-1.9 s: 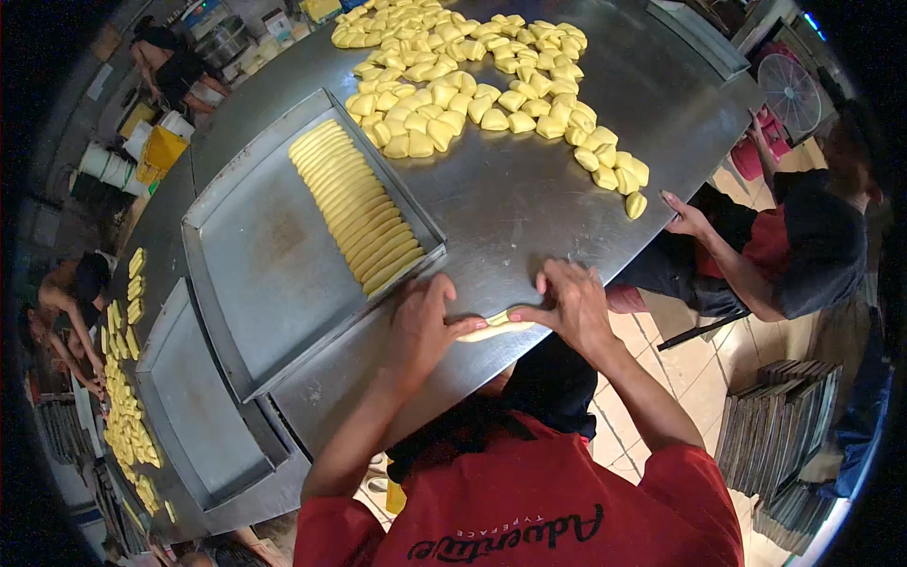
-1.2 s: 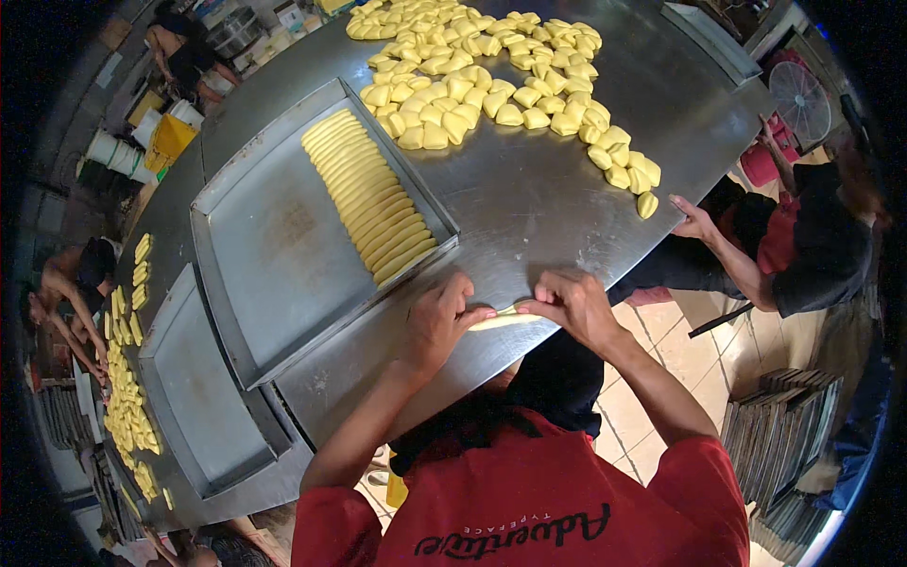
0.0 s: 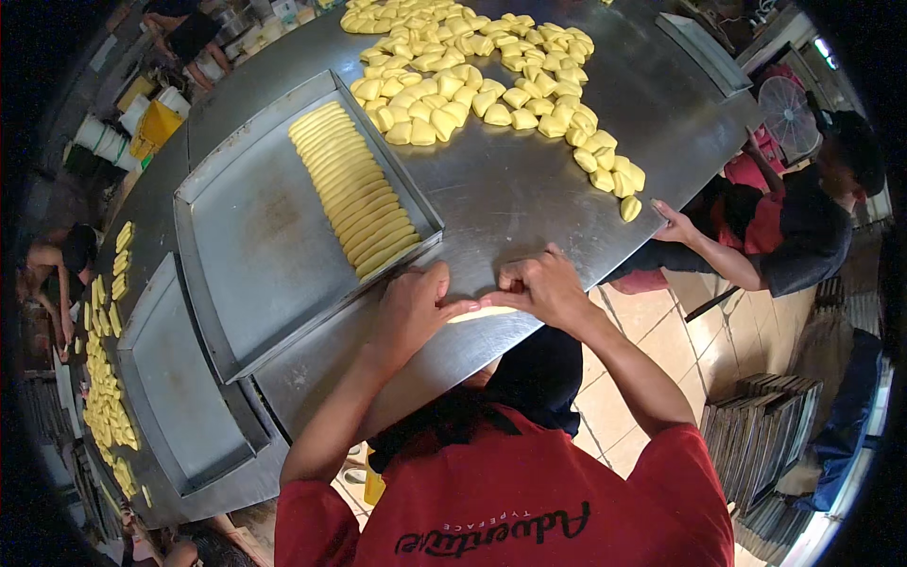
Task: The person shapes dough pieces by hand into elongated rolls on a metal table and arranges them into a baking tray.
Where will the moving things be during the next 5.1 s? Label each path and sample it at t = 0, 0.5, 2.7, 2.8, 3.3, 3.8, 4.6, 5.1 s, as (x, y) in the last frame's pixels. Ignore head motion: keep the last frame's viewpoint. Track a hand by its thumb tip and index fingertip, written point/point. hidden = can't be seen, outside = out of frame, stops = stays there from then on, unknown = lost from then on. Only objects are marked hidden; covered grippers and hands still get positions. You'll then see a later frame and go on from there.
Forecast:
yellow dough piece: (482, 312) (478, 309) (476, 281) stops
yellow dough piece: hidden hidden (494, 301) (486, 302) (482, 296) (476, 318) (486, 329) (486, 326)
left hand: (474, 306)/(437, 292) (466, 300)/(427, 292) (484, 297)/(483, 270) (482, 304)/(484, 279) (475, 306)/(480, 278) (479, 319)/(479, 301) (469, 328)/(455, 319) (461, 322)/(433, 314)
right hand: (486, 313)/(523, 295) (477, 301)/(520, 286) (495, 316)/(494, 291) (500, 307)/(502, 284) (503, 311)/(498, 285) (495, 312)/(489, 302) (497, 321)/(502, 311) (524, 325)/(526, 313)

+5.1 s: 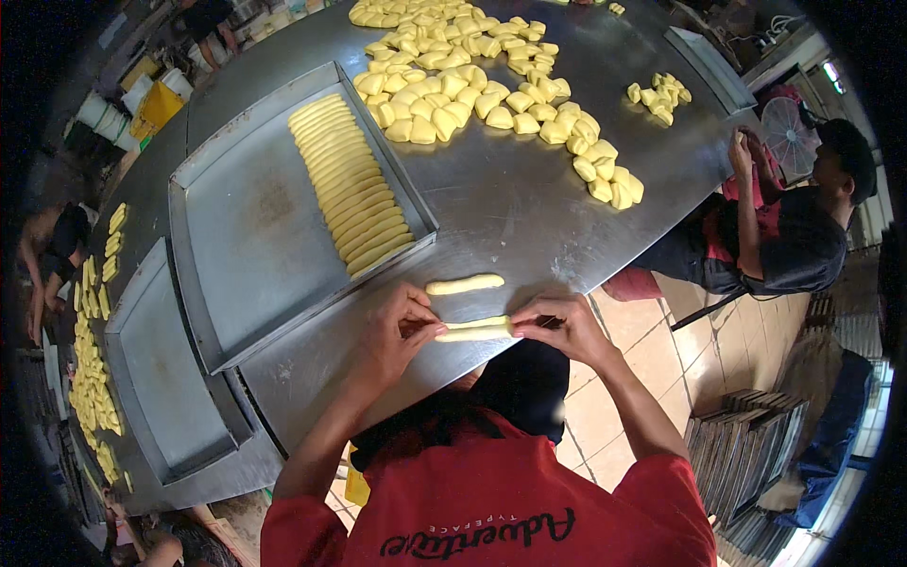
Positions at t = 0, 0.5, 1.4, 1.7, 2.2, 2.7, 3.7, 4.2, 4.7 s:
yellow dough piece: (475, 330) (476, 331) (476, 332) (474, 327) (473, 326) (474, 319) (468, 294) stops
left hand: (450, 324)/(422, 315) (459, 331)/(429, 315) (474, 323)/(450, 306) (469, 321)/(432, 306) (466, 317)/(426, 300) (450, 316)/(414, 307) (442, 302)/(445, 273) (463, 322)/(434, 273) (454, 316)/(433, 273)
right hand: (513, 331)/(516, 319) (508, 329)/(519, 321) (487, 318)/(512, 310) (487, 319)/(518, 309) (480, 316)/(518, 307) (489, 307)/(528, 299) (489, 297)/(480, 270) (485, 227)/(480, 194) (442, 147)/(445, 115)

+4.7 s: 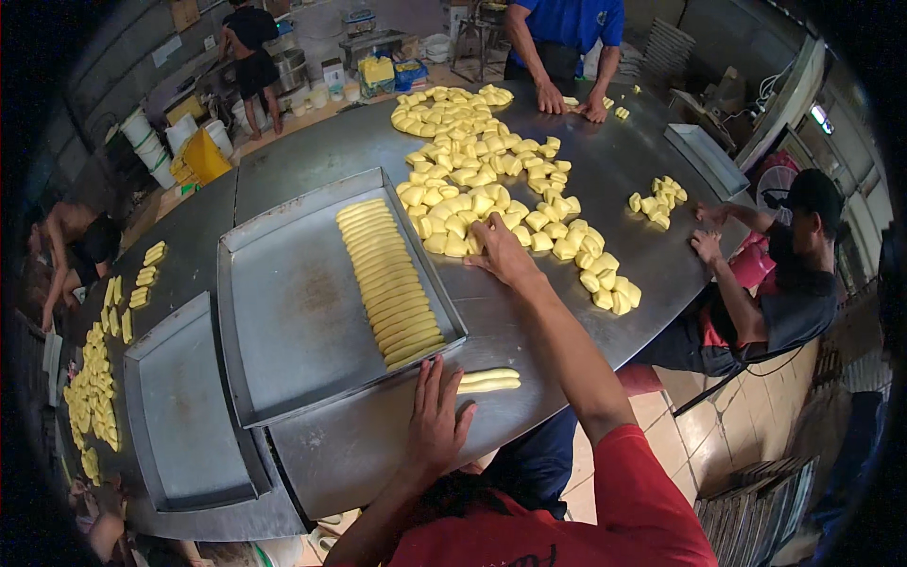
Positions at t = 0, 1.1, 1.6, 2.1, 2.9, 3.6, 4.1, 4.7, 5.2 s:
yellow dough piece: (475, 242) (518, 410) (494, 416) stops
left hand: (473, 408)/(458, 370) (498, 412)/(496, 399) (474, 413)/(481, 397) (486, 432)/(492, 408) (481, 422)/(481, 417) (479, 417)/(452, 401) (476, 418)/(458, 399) (478, 418)/(456, 405) (491, 414)/(466, 400)
right hand: (469, 259)/(473, 230) (504, 421)/(504, 384) (504, 418)/(500, 400) (501, 432)/(496, 406) (501, 426)/(499, 416) (507, 415)/(536, 397) (511, 409)/(535, 404) (511, 408)/(530, 401) (501, 417)/(521, 410)

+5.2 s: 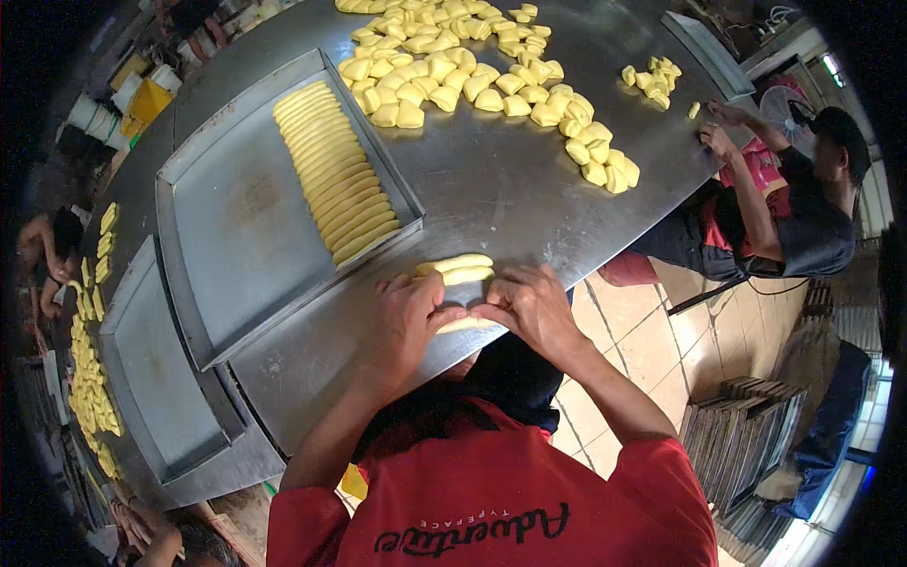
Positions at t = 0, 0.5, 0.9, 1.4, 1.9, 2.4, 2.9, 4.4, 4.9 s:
yellow dough piece: (456, 262) (456, 262) (456, 262) (456, 262) (456, 262) (451, 263) (453, 263) (275, 77) (284, 91)
yellow dough piece: (461, 275) (461, 275) (461, 275) (461, 275) (461, 275) (453, 276) (455, 274) (277, 82) (285, 94)
yellow dough piece: (466, 323) (467, 317) (463, 315) (463, 310) (461, 305) (454, 289) (455, 288) (271, 85) (282, 98)
left hand: (465, 311)/(433, 297) (463, 307)/(421, 282) (460, 304)/(416, 278) (439, 305)/(396, 294) (435, 308)/(412, 300) (429, 301)/(424, 275) (433, 288)/(427, 261) (285, 96)/(279, 84) (294, 105)/(286, 102)
right hand: (477, 315)/(500, 305) (477, 303)/(511, 293) (474, 302)/(511, 293) (484, 295)/(524, 287) (493, 302)/(504, 289) (486, 297)/(479, 264) (484, 279)/(487, 248) (323, 72)/(311, 59) (326, 80)/(324, 77)

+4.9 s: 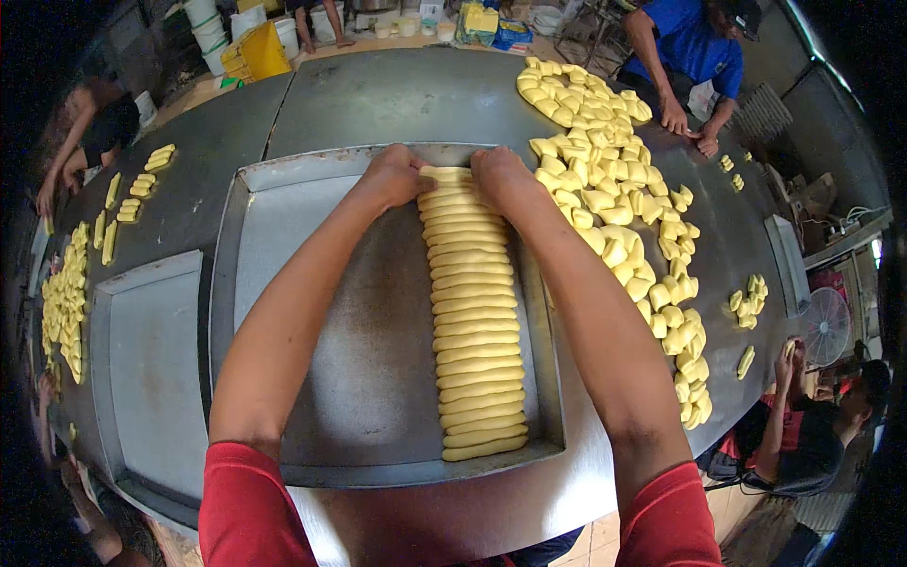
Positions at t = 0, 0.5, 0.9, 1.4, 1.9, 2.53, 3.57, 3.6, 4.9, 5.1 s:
yellow dough piece: (448, 172) (477, 166) (468, 172) stops
yellow dough piece: (448, 179) (477, 173) (472, 183) stops
yellow dough piece: (448, 187) (475, 182) (470, 193) stops
bunch of yellow dough pieces: (607, 255) (607, 255) (607, 255) (607, 255) (607, 255) (607, 255) (563, 246) (562, 247) (615, 422) (615, 422)
yellow dough piece: hidden hidden hidden hidden hidden hidden hidden hidden (607, 489) (562, 511)
left hand: (437, 183)/(426, 170) (445, 161)/(437, 155) (428, 158)/(422, 157) (472, 192)/(459, 154) unknown
right hand: (484, 175)/(480, 166) (453, 179)/(486, 159) (459, 179)/(496, 171) (505, 287)/(534, 233) (529, 317)/(551, 258) (519, 298)/(544, 248) (530, 264)/(545, 227) (540, 262)/(552, 227) (597, 495)/(609, 480) (558, 524)/(579, 498)

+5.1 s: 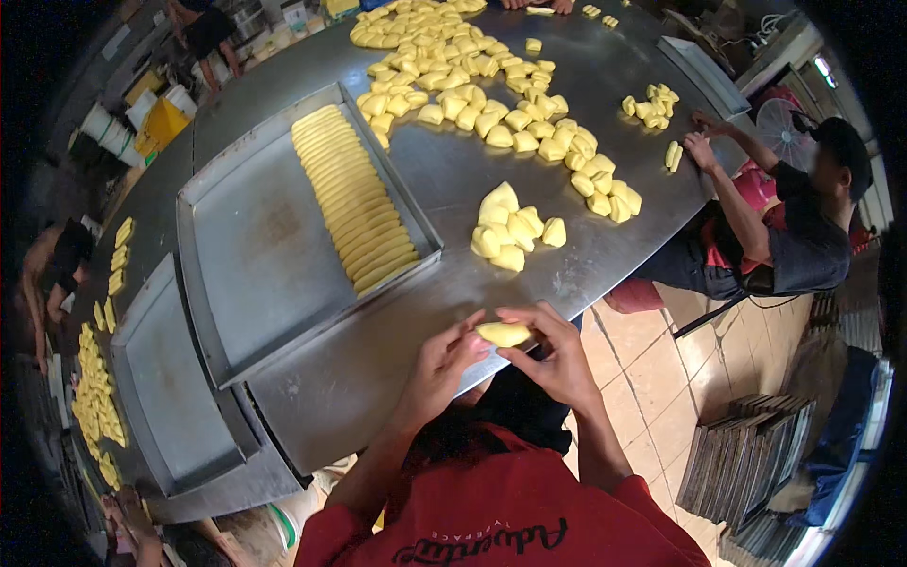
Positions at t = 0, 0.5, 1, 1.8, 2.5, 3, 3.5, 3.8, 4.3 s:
yellow dough piece: (503, 333) (494, 327) (477, 329) (475, 338) (479, 351) stops
left hand: (469, 336)/(476, 318) (474, 339)/(465, 311) (471, 338)/(472, 315) (474, 335)/(477, 320) (463, 346)/(458, 340) (467, 337)/(439, 320) (462, 342)/(446, 319) (459, 342)/(438, 318) (461, 334)/(441, 312)
right hand: (504, 348)/(504, 308) (498, 340)/(494, 313) (490, 337)/(488, 308) (486, 339)/(483, 314) (483, 347)/(482, 338) (489, 339)/(515, 315) (501, 343)/(514, 335) (510, 337)/(532, 330) (502, 327)/(530, 317)

